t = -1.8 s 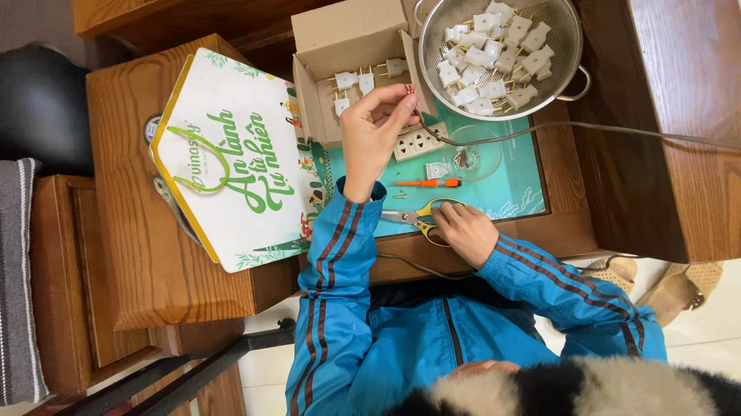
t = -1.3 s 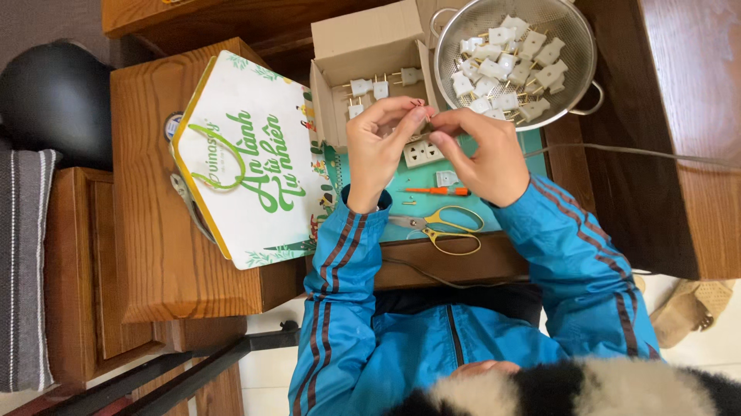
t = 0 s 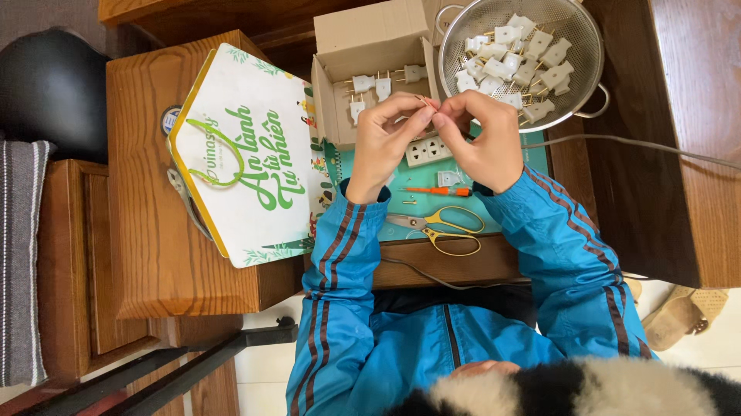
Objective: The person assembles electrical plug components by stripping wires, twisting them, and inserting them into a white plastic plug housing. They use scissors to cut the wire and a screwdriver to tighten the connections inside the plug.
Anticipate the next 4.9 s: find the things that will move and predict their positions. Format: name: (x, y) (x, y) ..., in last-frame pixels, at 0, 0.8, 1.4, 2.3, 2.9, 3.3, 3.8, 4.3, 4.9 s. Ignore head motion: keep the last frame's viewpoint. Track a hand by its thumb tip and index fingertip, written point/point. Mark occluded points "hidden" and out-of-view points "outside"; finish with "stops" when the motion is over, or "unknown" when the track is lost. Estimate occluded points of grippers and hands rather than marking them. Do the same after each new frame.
dark electrical cord with stripped end: (567, 138) (566, 143) (586, 157) (571, 162) (577, 163) (574, 164) (574, 163) (572, 166) (575, 161)
left hand: (433, 112)/(436, 107) (431, 102)/(434, 99) (440, 110)/(445, 98) (434, 109)/(437, 101) (425, 127)/(430, 125) (432, 121)/(438, 116) (426, 122)/(430, 121) (431, 122)/(440, 118) (429, 126)/(431, 123)
right hand: (438, 113)/(439, 117) (444, 104)/(440, 101) (451, 102)/(454, 87) (450, 95)/(448, 99) (444, 122)/(444, 125) (445, 115)/(445, 122) (447, 117)/(444, 118) (446, 120)/(447, 126) (446, 122)/(444, 126)

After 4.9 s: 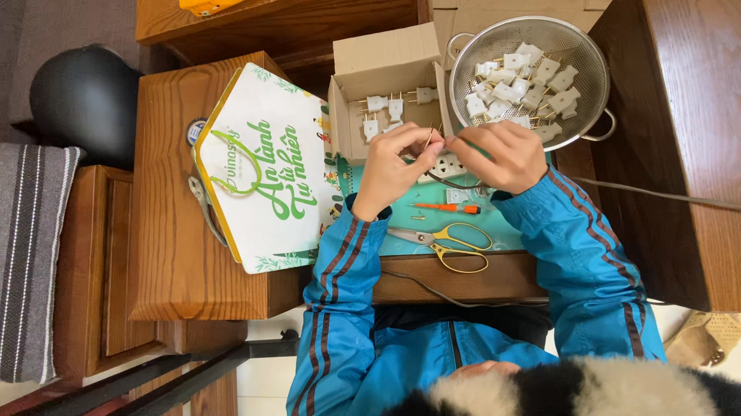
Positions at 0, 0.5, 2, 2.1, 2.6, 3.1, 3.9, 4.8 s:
right hand: (456, 140)/(454, 144) (455, 140)/(454, 140) (458, 133)/(457, 131) (458, 134)/(455, 137) (455, 138)/(458, 140) (469, 129)/(466, 121) (460, 133)/(458, 139) (458, 130)/(455, 130)

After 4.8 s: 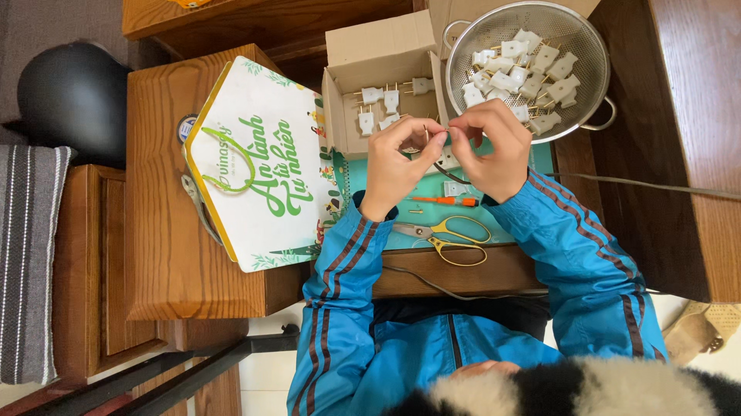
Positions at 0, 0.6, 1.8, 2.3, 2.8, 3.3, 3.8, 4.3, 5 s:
right hand: (454, 122)/(451, 123) (455, 121)/(453, 120) (457, 122)/(454, 125) (460, 137)/(456, 138) (454, 124)/(451, 127) (458, 128)/(457, 130) (459, 122)/(457, 129) (449, 129)/(449, 119) (458, 121)/(459, 124)

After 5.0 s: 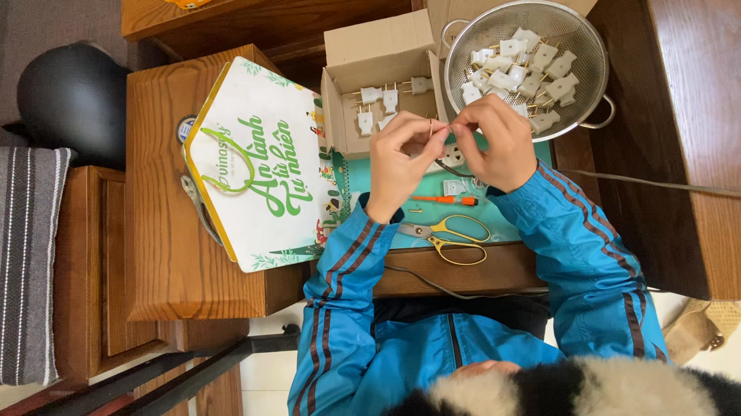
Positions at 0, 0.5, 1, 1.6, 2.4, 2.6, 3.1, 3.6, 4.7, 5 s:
dark electrical cord with stripped end: (573, 171) (574, 173) (574, 172) (574, 172) (592, 174) stops
right hand: (456, 120)/(457, 123) (458, 119)/(458, 123) (463, 115)/(462, 125) (473, 101)/(476, 118) (454, 119)/(457, 118) (455, 119)/(458, 119) (459, 111)/(461, 118) (450, 128)/(452, 129) (453, 122)/(447, 123) (446, 127)/(446, 125)

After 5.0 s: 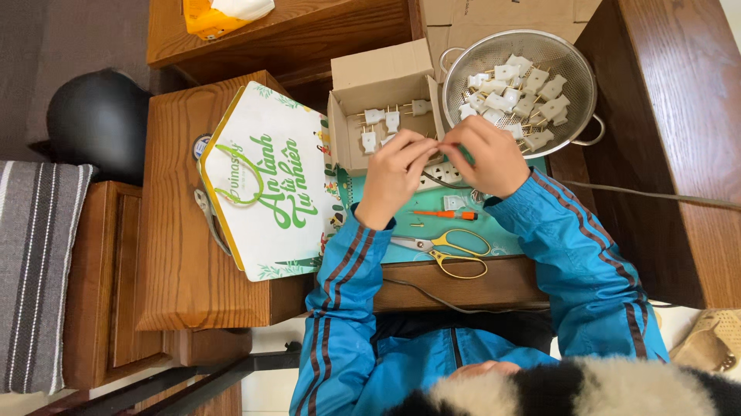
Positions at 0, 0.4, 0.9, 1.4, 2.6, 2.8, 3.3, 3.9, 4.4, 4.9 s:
dark electrical cord with stripped end: (577, 184) (576, 181) (576, 182) (576, 181) (576, 182) (575, 182) (579, 185) (570, 173) (554, 157) (558, 171)
left hand: (432, 147)/(439, 148) (429, 155)/(439, 154) (430, 153)/(440, 154) (434, 154)/(440, 152) (438, 153)/(444, 143) (435, 147)/(444, 143) (434, 150)/(444, 147) (425, 135)/(428, 127) (415, 131)/(407, 109) (418, 131)/(404, 108)
right hand: (443, 143)/(443, 142) (446, 156)/(446, 157) (443, 150)/(444, 147) (449, 149)/(448, 148) (450, 141)/(451, 140) (449, 139)/(450, 139) (453, 141)/(453, 143) (451, 127)/(455, 110) (435, 150)/(429, 147) (448, 143)/(435, 151)

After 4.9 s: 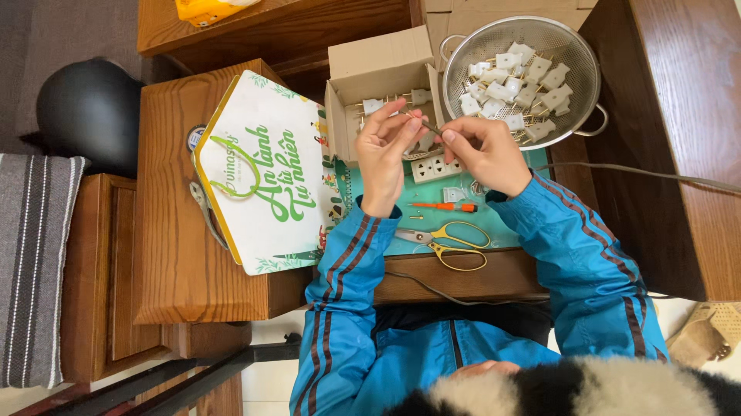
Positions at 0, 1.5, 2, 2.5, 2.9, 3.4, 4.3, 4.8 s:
dark electrical cord with stripped end: (562, 163) (529, 162) (528, 155) (532, 163) (537, 147) (550, 143) (557, 160) (557, 164)
left hand: (419, 122)/(404, 99) (353, 109)/(358, 95) (348, 106)/(352, 94) (346, 107)/(350, 95) (360, 108)/(358, 90) (402, 119)/(386, 101) (398, 114)/(395, 106) (390, 111)/(393, 103)
right hand: (449, 135)/(436, 143) (427, 152)/(419, 139) (433, 147)/(422, 138) (434, 150)/(417, 156) (433, 145)/(429, 141) (432, 143)/(430, 132) (438, 145)/(426, 149) (436, 144)/(424, 149)

